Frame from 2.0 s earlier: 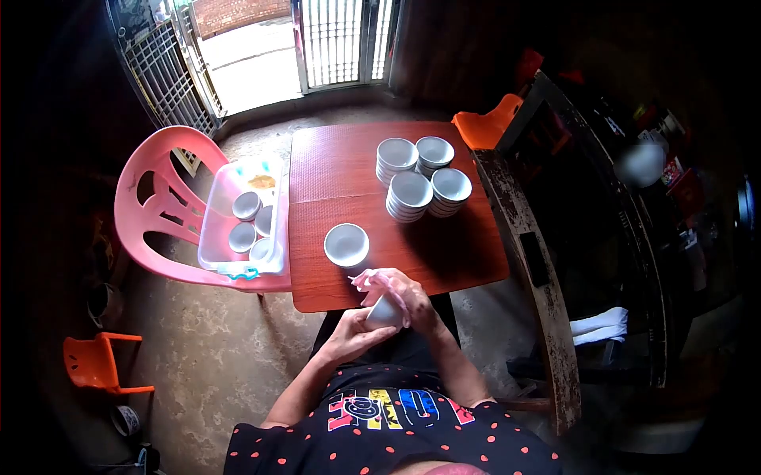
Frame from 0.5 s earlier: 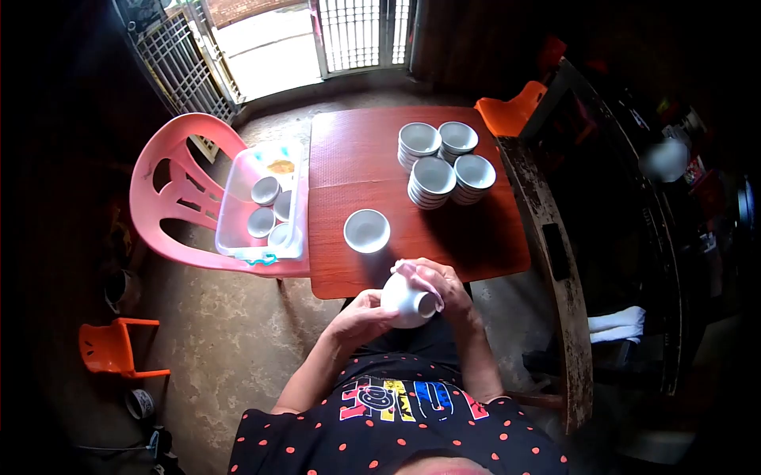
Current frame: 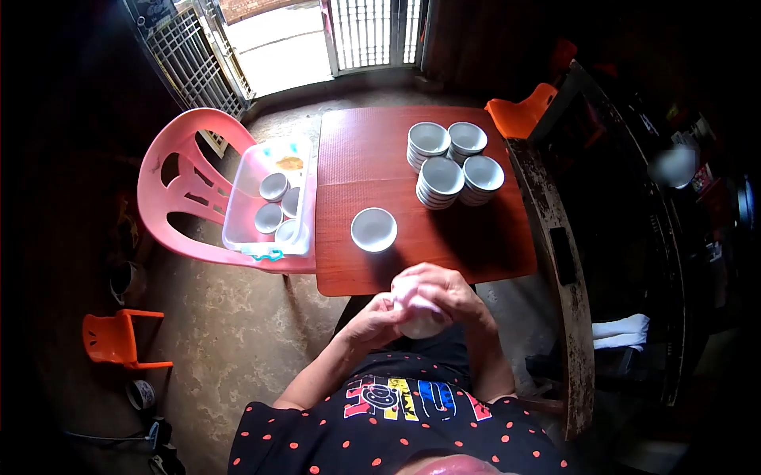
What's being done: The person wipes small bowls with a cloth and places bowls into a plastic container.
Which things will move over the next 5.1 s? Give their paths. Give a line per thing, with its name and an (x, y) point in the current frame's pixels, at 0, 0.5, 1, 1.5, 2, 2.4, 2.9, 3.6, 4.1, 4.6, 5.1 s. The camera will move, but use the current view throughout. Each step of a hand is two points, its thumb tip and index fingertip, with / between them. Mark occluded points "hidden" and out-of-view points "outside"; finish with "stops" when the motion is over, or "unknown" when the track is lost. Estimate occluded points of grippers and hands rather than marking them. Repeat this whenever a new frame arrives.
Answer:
pink cloth: (413, 294) (436, 270) (408, 287) (420, 272) (430, 281) (428, 294) (435, 286) (400, 317) (408, 306) (422, 268) (412, 279)
small white bowl: (421, 316) (417, 289) (409, 302) (419, 302) (419, 303) (423, 319) (425, 316) (413, 331) (410, 323) (398, 285) (404, 304)
left hand: (401, 314)/(420, 298) (411, 307)/(422, 289) (409, 326)/(412, 316) (410, 332)/(416, 322) (414, 326)/(421, 314) (409, 347)/(413, 341) (413, 343)/(419, 332) (398, 330)/(414, 312) (396, 329)/(412, 311) (378, 288)/(401, 273) (399, 324)/(412, 300)
right hand: (425, 290)/(407, 282) (439, 291)/(441, 265) (406, 290)/(407, 276) (410, 291)/(409, 272) (426, 284)/(411, 277) (417, 308)/(415, 292) (434, 293)/(429, 279) (410, 317)/(394, 307) (418, 296)/(400, 290) (420, 293)/(416, 265) (420, 283)/(400, 274)

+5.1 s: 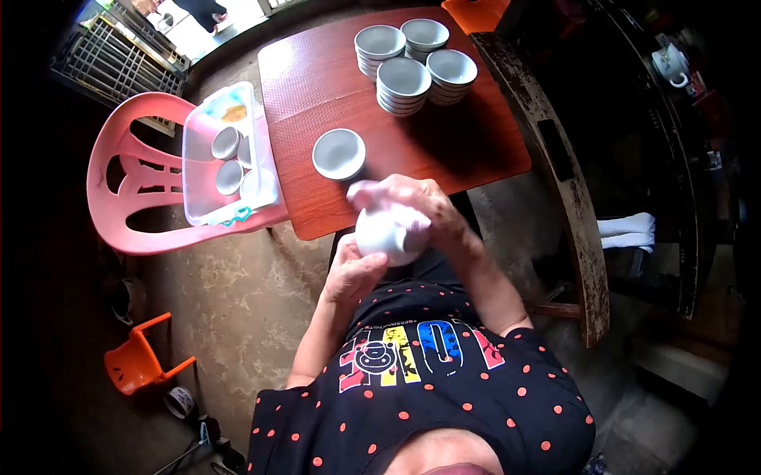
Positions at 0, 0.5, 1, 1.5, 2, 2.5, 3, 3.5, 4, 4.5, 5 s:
pink cloth: (390, 202) (422, 200) (370, 221) (394, 253) (412, 259) (428, 222) (425, 216) (413, 248) (405, 266) (387, 279) (403, 260)
small white bowl: (389, 234) (395, 211) (403, 237) (412, 265) (421, 295) (402, 263) (408, 258) (387, 257) (398, 246) (400, 265) (403, 286)
left hand: (387, 259)/(397, 226) (390, 236)/(396, 210) (393, 254)/(382, 219) (403, 294)/(391, 258) (411, 309)/(422, 279) (391, 292)/(404, 253) (407, 293)/(414, 263) (366, 264)/(383, 232) (397, 275)/(396, 243) (417, 301)/(422, 277) (398, 298)/(415, 271)
right hand: (401, 205)/(375, 199) (428, 188)/(398, 181) (378, 249)/(368, 227) (405, 280)/(387, 259) (443, 271)/(406, 252) (441, 247)/(418, 211) (448, 230)/(411, 223) (414, 269)/(409, 234) (416, 290)/(402, 264) (406, 291)/(392, 276) (421, 253)/(390, 232)

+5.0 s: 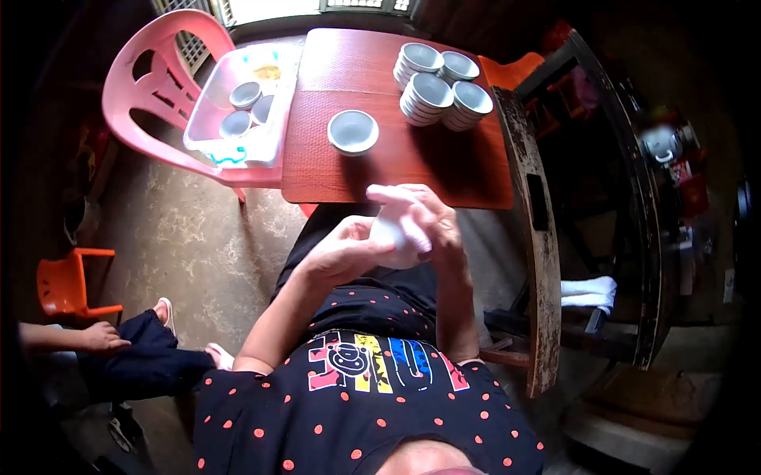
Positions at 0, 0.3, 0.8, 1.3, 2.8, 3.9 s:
pink cloth: (402, 214) (378, 213) (378, 205) (431, 210) (380, 237) (345, 247)
small white bowl: (395, 239) (380, 200) (393, 205) (405, 209) (358, 230) (344, 224)
left hand: (389, 245)/(408, 232) (357, 205)/(382, 197) (358, 210)/(381, 196) (387, 221)/(395, 194) (355, 199)/(371, 190) (356, 223)/(372, 201)
right hand: (425, 206)/(396, 187) (373, 235)/(375, 209) (369, 222)/(368, 198) (449, 189)/(422, 179) (374, 254)/(365, 236) (339, 272)/(343, 252)

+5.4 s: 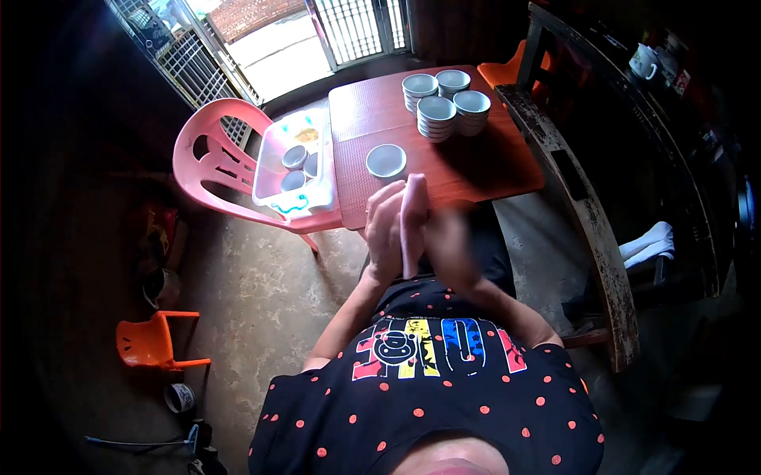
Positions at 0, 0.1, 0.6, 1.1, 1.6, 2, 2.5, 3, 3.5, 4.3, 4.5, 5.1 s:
pink cloth: (413, 216) (413, 213) (440, 217) (432, 217) (404, 206) (386, 195) (359, 203) (405, 203) (445, 176) (482, 145) (425, 177) (439, 178)
small white bowl: hidden hidden (396, 221) (393, 221) (375, 205) (354, 189) (326, 190) (381, 185) (421, 168) (429, 169) (434, 173) (451, 186)
left hand: (405, 213)/(405, 189) (385, 206)/(392, 179) (421, 249)/(415, 188) (423, 238)/(413, 183) (385, 182)/(402, 179) (359, 164)/(380, 169) (337, 169)/(356, 169) (380, 168)/(400, 171) (412, 174)/(409, 167) (424, 191)/(425, 180) (431, 211)/(426, 191) (444, 197)/(450, 192)
right hand: (413, 229)/(406, 219) (418, 221)/(408, 213) (446, 222)/(436, 205) (427, 204)/(427, 195) (408, 206)/(398, 205) (381, 208)/(382, 210) (360, 210)/(358, 214) (401, 210)/(404, 205) (444, 172)/(435, 171) (483, 154)/(476, 147) (420, 191)/(425, 171) (451, 169)/(433, 172)

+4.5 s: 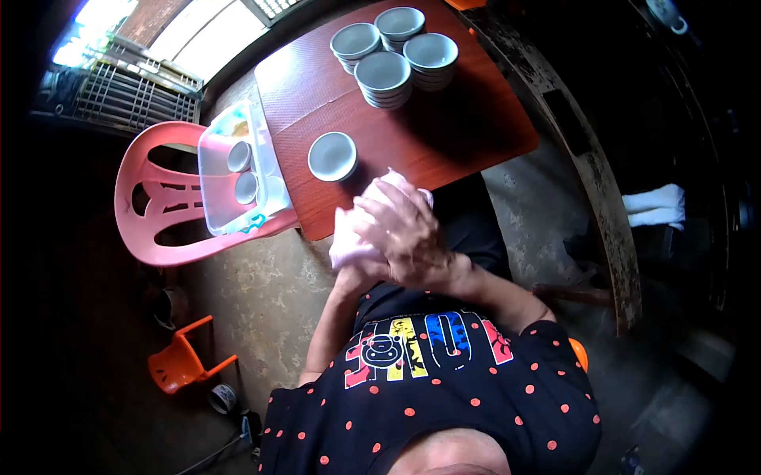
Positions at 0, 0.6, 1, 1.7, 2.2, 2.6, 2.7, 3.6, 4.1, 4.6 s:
pink cloth: (371, 220) (396, 196) (400, 221) (458, 238) (472, 236) (471, 236) (470, 237) (436, 177) (360, 200) (385, 231)
small white bowl: (382, 215) (407, 234) (387, 196) (220, 185) (238, 186) stops
small white bowl: (332, 157) (332, 157) (332, 157) (332, 157) (332, 157) (332, 157) (332, 157) (332, 156) (354, 192) (386, 244)
left hand: (392, 242)/(382, 213) (401, 248)/(411, 222) (408, 234)/(411, 209) (234, 187)/(233, 188) (247, 184)/(244, 182) (253, 185)/(250, 184) (254, 187)/(252, 186) (356, 180)/(350, 168) (357, 196)/(355, 180) (380, 259)/(385, 251)
right hand: (368, 243)/(369, 213) (410, 179)/(386, 187) (420, 189)/(395, 191) (474, 216)/(453, 219) (485, 213)/(466, 211) (484, 210)/(465, 211) (485, 211)/(465, 212) (468, 163)/(444, 156) (376, 224)/(375, 190) (384, 245)/(383, 226)

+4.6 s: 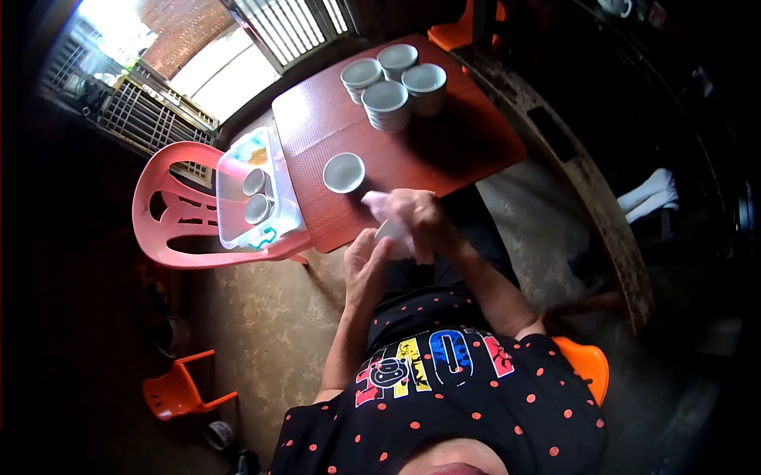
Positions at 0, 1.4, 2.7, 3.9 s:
pink cloth: (390, 214) (399, 195) (359, 222) (420, 243)
small white bowl: (391, 236) (382, 232) (373, 238) (396, 232)
left hand: (386, 239)/(391, 233) (359, 246)/(377, 223) (385, 257)/(390, 238) (403, 270)/(403, 251)
right hand: (390, 227)/(388, 210) (411, 209)/(391, 196) (368, 233)/(355, 219) (403, 194)/(388, 195)

